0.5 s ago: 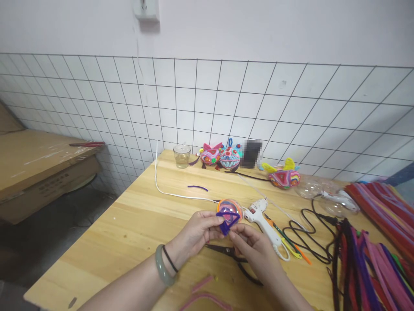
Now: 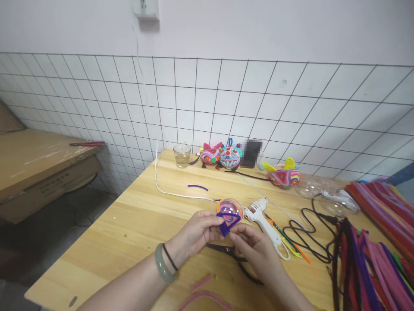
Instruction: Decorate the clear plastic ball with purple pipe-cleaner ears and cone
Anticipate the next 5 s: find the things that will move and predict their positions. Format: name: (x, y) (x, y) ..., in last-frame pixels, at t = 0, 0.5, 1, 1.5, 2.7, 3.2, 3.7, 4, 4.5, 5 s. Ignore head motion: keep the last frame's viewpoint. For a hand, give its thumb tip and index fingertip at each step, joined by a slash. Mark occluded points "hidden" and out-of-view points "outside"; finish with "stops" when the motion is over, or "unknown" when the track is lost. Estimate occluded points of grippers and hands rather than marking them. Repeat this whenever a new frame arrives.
purple pipe cleaner with triangular end: (227, 224) (227, 226) (226, 228) (227, 232) (226, 265) (224, 265) (224, 266) (223, 268) (222, 268) (225, 256)
left hand: (226, 221)/(229, 224) (226, 222)/(230, 224) (226, 224)/(231, 224) (227, 228)/(235, 229) (226, 261)/(229, 257) (223, 263)/(225, 259) (224, 264)/(225, 260) (223, 266)/(226, 260) (223, 266)/(226, 260) (229, 249)/(238, 239)
right hand: (229, 234)/(229, 237) (229, 236)/(227, 238) (230, 237)/(226, 241) (228, 242)/(228, 241) (230, 262)/(235, 264) (230, 265)/(223, 268) (231, 263)/(226, 267) (232, 263)/(225, 262) (230, 262)/(228, 267) (234, 256)/(228, 258)

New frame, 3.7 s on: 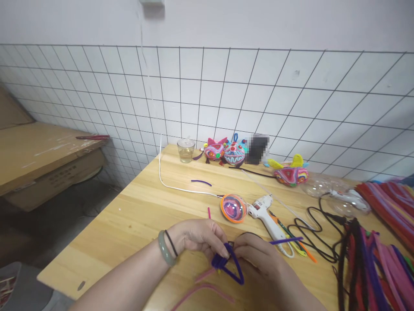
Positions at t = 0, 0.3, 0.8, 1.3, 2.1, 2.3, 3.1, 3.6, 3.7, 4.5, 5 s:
purple pipe cleaner with triangular end: (227, 261) (227, 262) (225, 262) (228, 251) (238, 229) (238, 227) (223, 220) (226, 232) (226, 231) (229, 252) (232, 248)
left hand: (227, 259)/(228, 255) (227, 261)/(229, 255) (226, 261)/(229, 255) (233, 244)/(242, 235) (237, 227)/(244, 225) (238, 228)/(244, 223) (225, 217)/(225, 220) (226, 229)/(231, 232) (226, 229)/(232, 231) (231, 251)/(235, 252) (236, 250)/(240, 249)
right hand: (234, 258)/(229, 262) (235, 258)/(229, 256) (233, 257)/(231, 261) (237, 251)/(231, 253) (239, 236)/(239, 239) (239, 232)/(239, 229) (253, 240)/(238, 219) (242, 238)/(231, 225) (244, 236)/(232, 225) (231, 234)/(229, 243) (231, 228)/(232, 239)

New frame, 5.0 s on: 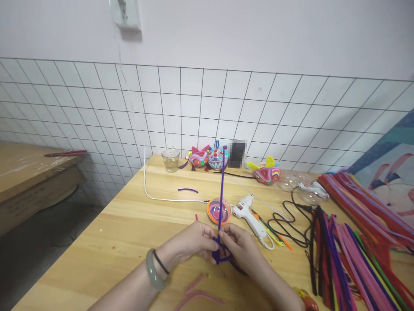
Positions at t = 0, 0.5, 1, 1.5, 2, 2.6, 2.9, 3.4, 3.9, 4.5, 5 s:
purple pipe cleaner with triangular end: (219, 251) (219, 248) (218, 248) (215, 245) (217, 239) (216, 223) (216, 223) (216, 220) (216, 222) (214, 225) (215, 226)
left hand: (222, 251)/(226, 250) (224, 243)/(225, 245) (224, 244)/(224, 245) (220, 241)/(220, 241) (221, 231)/(220, 233) (218, 218)/(219, 219) (217, 218)/(219, 217) (217, 217)/(217, 217) (216, 216)/(216, 221) (214, 215)/(216, 225) (216, 217)/(216, 228)
right hand: (217, 232)/(219, 242) (218, 232)/(219, 241) (218, 232)/(218, 241) (218, 237)/(213, 239) (221, 235)/(211, 235) (216, 235)/(219, 245) (217, 231)/(214, 248) (218, 226)/(221, 234) (217, 228)/(218, 236) (217, 230)/(215, 239) (217, 230)/(216, 241)

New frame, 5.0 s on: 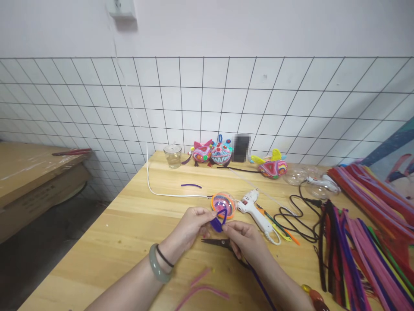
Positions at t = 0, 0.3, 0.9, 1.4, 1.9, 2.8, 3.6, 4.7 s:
purple pipe cleaner with triangular end: (219, 221) (218, 222) (219, 222) (221, 220) (224, 217) (225, 217) (225, 219) (224, 235)
left hand: (220, 212)/(219, 223) (219, 214)/(219, 224) (220, 214)/(220, 225) (213, 203)/(218, 211) (217, 211)/(217, 201) (212, 220)/(227, 209) (220, 225)/(229, 221) (233, 236)/(231, 230)
right hand: (221, 225)/(221, 236) (223, 226)/(221, 237) (223, 225)/(221, 236) (226, 223)/(224, 233) (228, 221)/(226, 230) (228, 222)/(225, 228) (226, 225)/(223, 232) (228, 228)/(225, 226)

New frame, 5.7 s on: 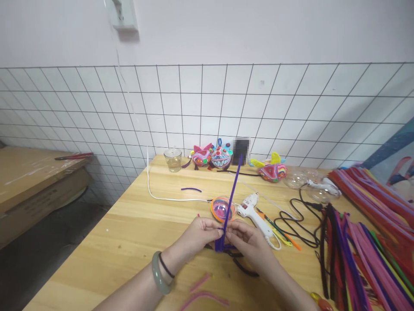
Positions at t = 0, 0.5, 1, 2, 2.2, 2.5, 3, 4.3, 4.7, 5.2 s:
purple pipe cleaner with triangular end: (221, 241) (221, 241) (220, 241) (218, 240) (217, 240) (218, 240) (218, 238) (221, 229) stops
left hand: (228, 233)/(228, 238) (228, 233)/(229, 237) (226, 234)/(228, 239) (226, 232)/(226, 237) (225, 233)/(226, 236) (222, 232)/(225, 235) (224, 229)/(225, 230) (221, 218)/(226, 223) (221, 218)/(225, 224) (226, 228)/(225, 222)
right hand: (226, 232)/(222, 231) (225, 232)/(222, 231) (225, 231)/(222, 233) (223, 233)/(220, 234) (223, 233)/(219, 234) (225, 233)/(214, 229) (230, 236)/(214, 227) (221, 233)/(218, 225) (219, 233)/(218, 226) (218, 234)/(219, 220)

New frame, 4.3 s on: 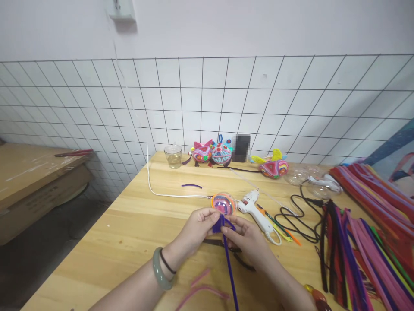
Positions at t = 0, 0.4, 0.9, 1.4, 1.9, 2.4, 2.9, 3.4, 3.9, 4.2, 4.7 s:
left hand: (222, 214)/(227, 219) (222, 214)/(226, 220) (227, 224)/(226, 218) (219, 215)/(220, 210) (222, 220)/(224, 216) (220, 212)/(220, 225) (222, 214)/(219, 225) (220, 215)/(219, 225) (219, 216)/(220, 224) (222, 218)/(224, 225) (220, 220)/(226, 224)
right hand: (221, 228)/(219, 221) (220, 229)/(219, 221) (219, 230)/(220, 216) (219, 232)/(219, 223) (220, 229)/(222, 238) (221, 230)/(224, 239) (221, 231)/(223, 237) (222, 231)/(222, 238) (221, 234)/(221, 238) (221, 236)/(219, 240) (220, 242)/(220, 240)

